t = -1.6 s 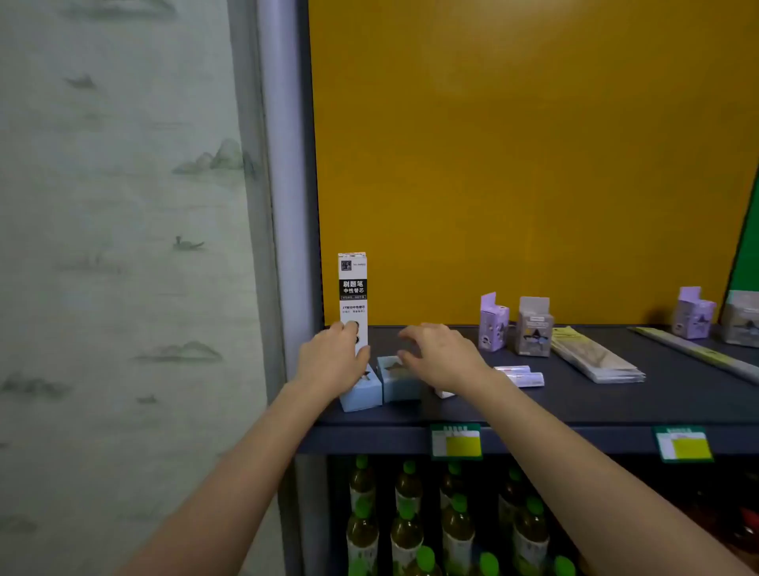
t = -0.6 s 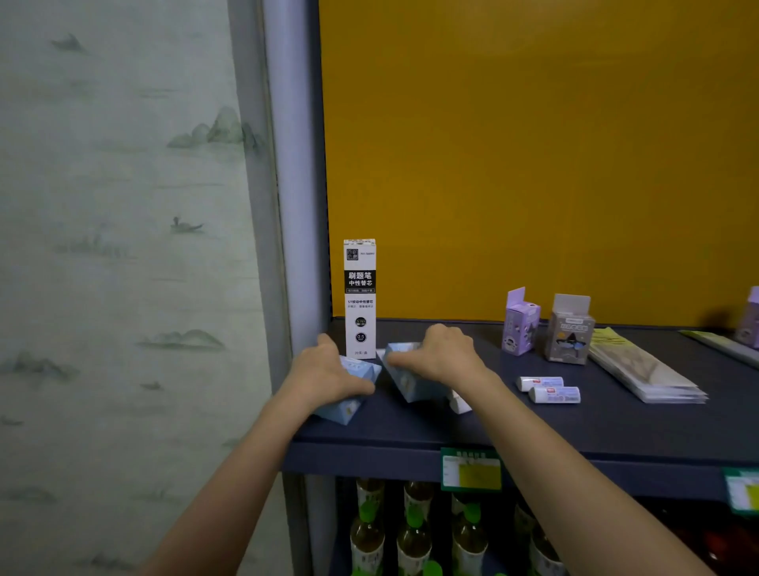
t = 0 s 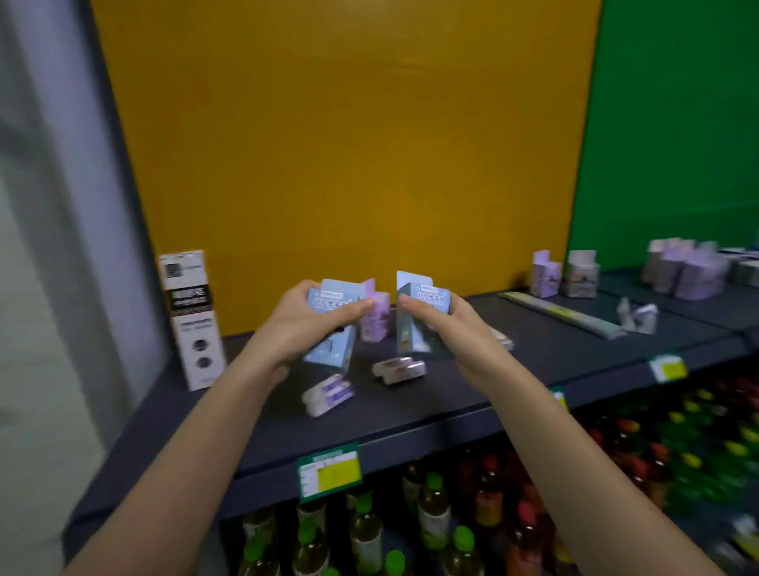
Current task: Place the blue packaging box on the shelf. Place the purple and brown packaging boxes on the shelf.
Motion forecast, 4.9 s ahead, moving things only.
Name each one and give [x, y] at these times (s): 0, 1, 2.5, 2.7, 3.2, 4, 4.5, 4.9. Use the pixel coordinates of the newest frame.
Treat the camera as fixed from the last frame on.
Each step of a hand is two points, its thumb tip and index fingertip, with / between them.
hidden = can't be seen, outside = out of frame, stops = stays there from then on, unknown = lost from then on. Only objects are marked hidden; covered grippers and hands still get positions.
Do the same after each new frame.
light blue packaging box: [336, 324] [713, 279] [619, 258] [615, 261] stops
light blue packaging box: [421, 314] outside [634, 249] [629, 252] stops
purple packaging box: [546, 276] [546, 276] [546, 276] [546, 276] [546, 276] [546, 276] [542, 274] [577, 249]
brown packaging box: [581, 276] [581, 276] [581, 276] [581, 276] [581, 276] [581, 276] [578, 275] [633, 232]
left hand: [372, 301]/[345, 296] [729, 267]/[698, 259] [620, 253]/[608, 245] [617, 257]/[604, 248] [618, 258]/[600, 249] [570, 236]/[552, 227] [551, 275]/[537, 261] [585, 251]/[573, 240]
right hand: [399, 302]/[403, 297] outside [637, 245]/[626, 233] [634, 249]/[621, 238] [632, 253]/[611, 243] [603, 234]/[586, 229] [578, 275]/[565, 260] [625, 234]/[630, 219]

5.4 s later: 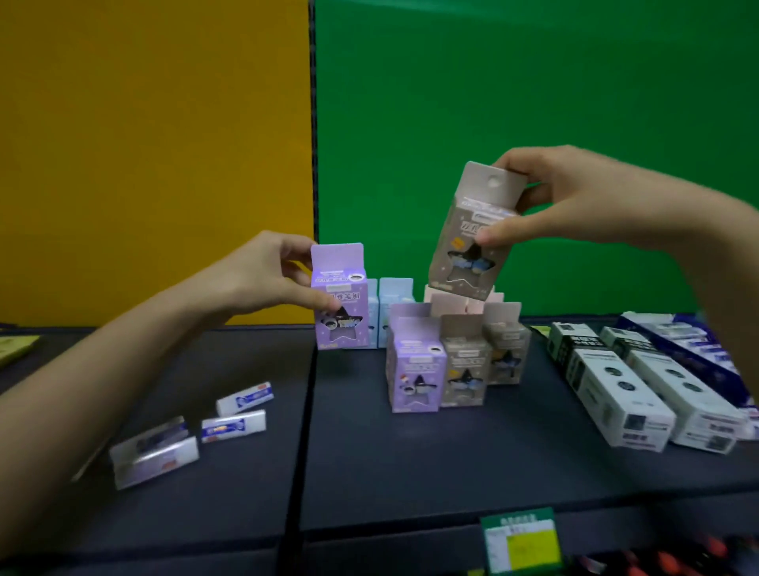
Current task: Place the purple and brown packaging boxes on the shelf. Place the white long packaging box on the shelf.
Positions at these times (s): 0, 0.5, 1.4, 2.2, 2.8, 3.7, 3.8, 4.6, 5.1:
purple packaging box: [340, 300] [360, 368] [375, 367] [389, 369] [389, 369] hidden hidden hidden hidden
brown packaging box: [476, 236] [540, 344] [513, 364] [564, 379] [564, 379] hidden hidden hidden hidden
long white pen refill box: [607, 386] [607, 386] [607, 386] [607, 386] [602, 391] [566, 353] [454, 414] hidden hidden
long white pen refill box: [672, 390] [672, 390] [672, 390] [672, 390] [674, 393] [721, 356] [638, 410] hidden outside
left hand: [345, 303]/[345, 272] [374, 380]/[352, 344] [392, 385]/[369, 339] [669, 315]/[645, 319] [630, 371]/[555, 358] [618, 340]/[548, 331] [514, 380]/[453, 373] unknown
right hand: [476, 246]/[473, 212] [550, 347]/[534, 311] [515, 362]/[506, 321] [670, 325]/[663, 310] [619, 360]/[634, 362] [625, 326]/[595, 329] [542, 367]/[528, 378] unknown

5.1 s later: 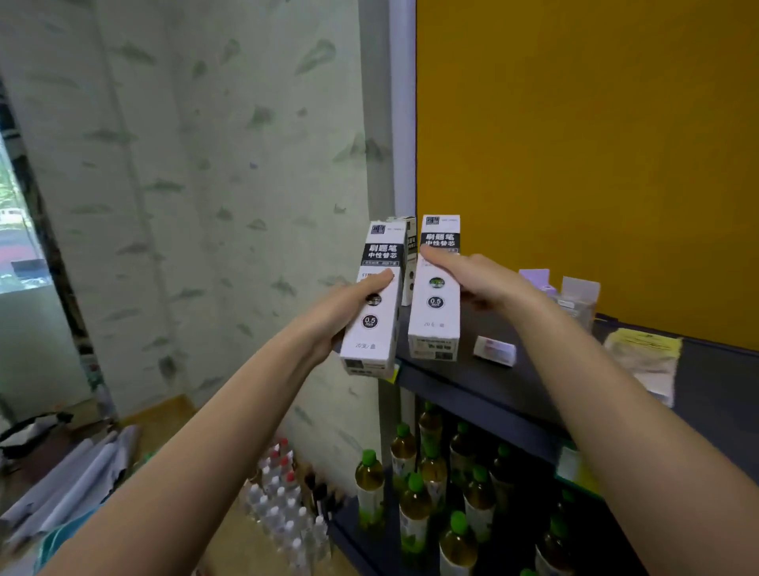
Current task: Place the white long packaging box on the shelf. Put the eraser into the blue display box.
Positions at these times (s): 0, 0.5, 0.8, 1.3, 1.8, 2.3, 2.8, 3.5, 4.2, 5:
long white pen refill box: [376, 297] [382, 235] [395, 226] [408, 231] [410, 245] [407, 254] [408, 255] [409, 254] [409, 254] hidden
long white pen refill box: [436, 287] [414, 241] [415, 226] [440, 238] [435, 258] [428, 257] [426, 258] [428, 256] [428, 256] hidden
pair of white and blue erasers: [425, 334] [425, 334] [425, 334] [425, 334] [425, 334] [425, 334] [425, 334] [425, 334] [444, 335] outside
pair of white and blue erasers: [495, 350] [495, 350] [495, 350] [495, 350] [495, 350] [495, 350] [495, 350] [495, 350] [489, 348] outside
left hand: [394, 278]/[400, 299] [393, 233]/[397, 235] [406, 227]/[412, 203] [422, 225]/[439, 201] [417, 237]/[427, 222] [417, 235]/[426, 224] [415, 239]/[427, 225] [416, 299]/[430, 291] [435, 344]/[445, 330] outside
right hand: [420, 244]/[426, 275] [418, 217]/[427, 239] [417, 208]/[444, 218] [452, 221]/[476, 209] [449, 245]/[467, 234] [443, 243]/[457, 232] [438, 243]/[454, 232] [454, 314]/[475, 306] [472, 353]/[495, 344] outside

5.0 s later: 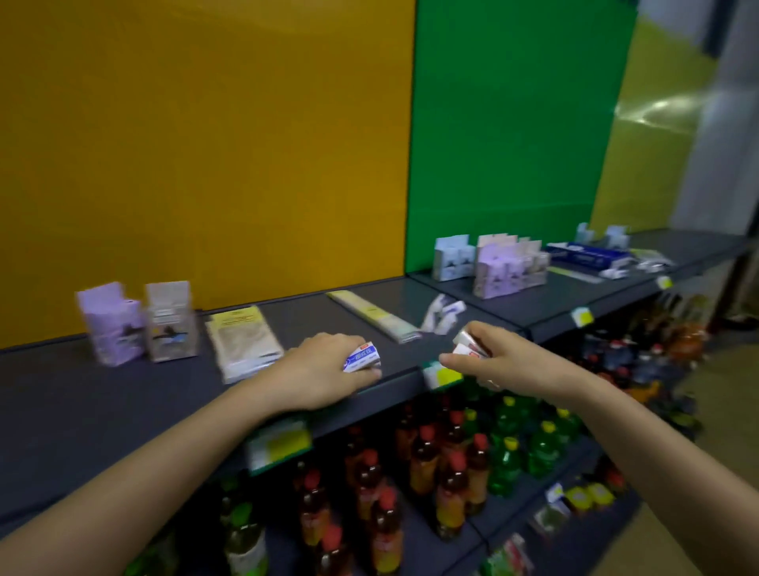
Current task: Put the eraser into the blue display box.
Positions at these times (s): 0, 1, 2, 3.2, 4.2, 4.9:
pair of white and blue erasers: [361, 357] [653, 282] [604, 231] [573, 237] [573, 235] [593, 232]
pair of white and blue erasers: [468, 347] [709, 297] [628, 235] [576, 247] [572, 248] hidden
left hand: [386, 368]/[355, 373] [651, 294]/[646, 292] [602, 239]/[600, 241] [571, 245]/[562, 246] [570, 244]/[558, 243] [587, 242]/[580, 242]
right hand: [436, 357]/[470, 358] [684, 288]/[703, 297] [623, 233]/[618, 236] [576, 247]/[568, 247] [571, 252]/[564, 247] [585, 237]/[578, 236]

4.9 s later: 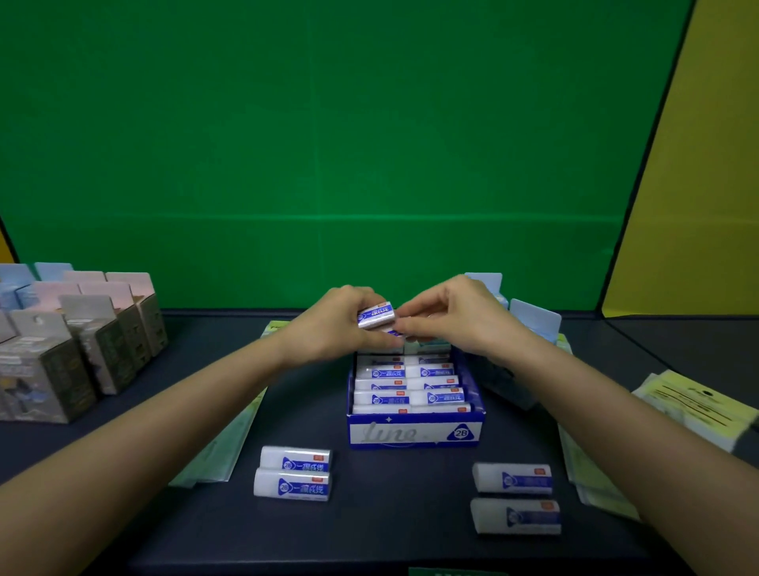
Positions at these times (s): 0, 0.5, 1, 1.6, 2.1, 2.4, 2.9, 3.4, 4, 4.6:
pair of white and blue erasers: [378, 319] [391, 324] [384, 344] [387, 354] [382, 361] [382, 361] [382, 361] [382, 361] [382, 361] hidden
pair of white and blue erasers: [293, 474] [293, 474] [293, 474] [293, 474] [293, 474] [293, 474] [306, 467] [308, 467] [311, 435] [342, 326]
pair of white and blue erasers: [515, 498] [515, 498] [515, 498] [515, 498] [515, 498] [515, 498] [507, 492] [505, 477] [479, 374] [425, 350]
left hand: [404, 342]/[386, 334] [392, 320]/[376, 332] [394, 357]/[387, 338] [394, 364]/[389, 342] [395, 360]/[385, 354] [365, 399]/[345, 391] [329, 495]/[323, 457] [338, 505]/[320, 476] [334, 455]/[318, 445] [370, 352]/[362, 336]
right hand: [390, 328]/[391, 318] [424, 336]/[429, 333] [427, 347]/[422, 336] [419, 343]/[414, 332] [437, 331]/[431, 324] [472, 416]/[463, 408] [486, 528]/[490, 485] [487, 513]/[501, 499] [461, 388]/[496, 397] [412, 357]/[411, 338]

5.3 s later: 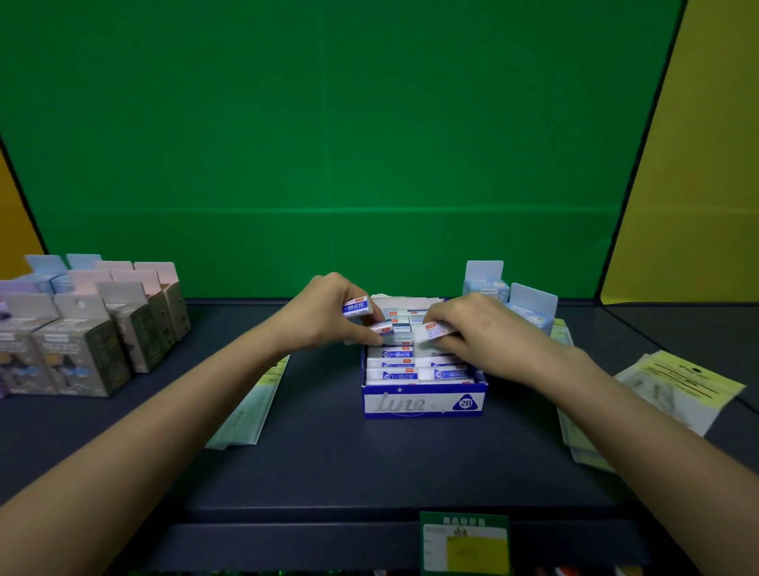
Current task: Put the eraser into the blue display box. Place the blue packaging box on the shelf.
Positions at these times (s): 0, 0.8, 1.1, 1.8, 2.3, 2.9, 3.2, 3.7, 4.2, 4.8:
pair of white and blue erasers: [368, 317] [385, 336] [381, 329] [380, 338] [392, 344] [401, 353] stops
pair of white and blue erasers: [434, 334] [454, 310] [444, 332] [440, 356] [434, 354] [435, 354] [436, 355] [445, 354] stops
light blue packaging box: [485, 281] [485, 281] [485, 281] [485, 281] [485, 281] [485, 281] [485, 281] [485, 281] [539, 285] [526, 254]
light blue packaging box: [531, 310] [531, 310] [531, 310] [531, 310] [531, 310] [531, 310] [531, 310] [531, 310] [536, 332] [534, 276]
left hand: [384, 339]/[382, 322] [403, 349]/[399, 341] [404, 343]/[394, 338] [386, 343]/[390, 334] [398, 348]/[401, 330] [404, 357]/[404, 354] [401, 358]/[403, 354] [455, 310]/[446, 303] [495, 302]/[469, 251] [452, 262]/[440, 233]
right hand: [428, 333]/[426, 324] [440, 310]/[451, 314] [433, 329]/[434, 326] [429, 358]/[422, 341] [429, 348]/[419, 334] [443, 341]/[435, 338] [448, 342]/[438, 340] [528, 312]/[518, 299] [520, 332]/[529, 303] [525, 288]/[521, 252]

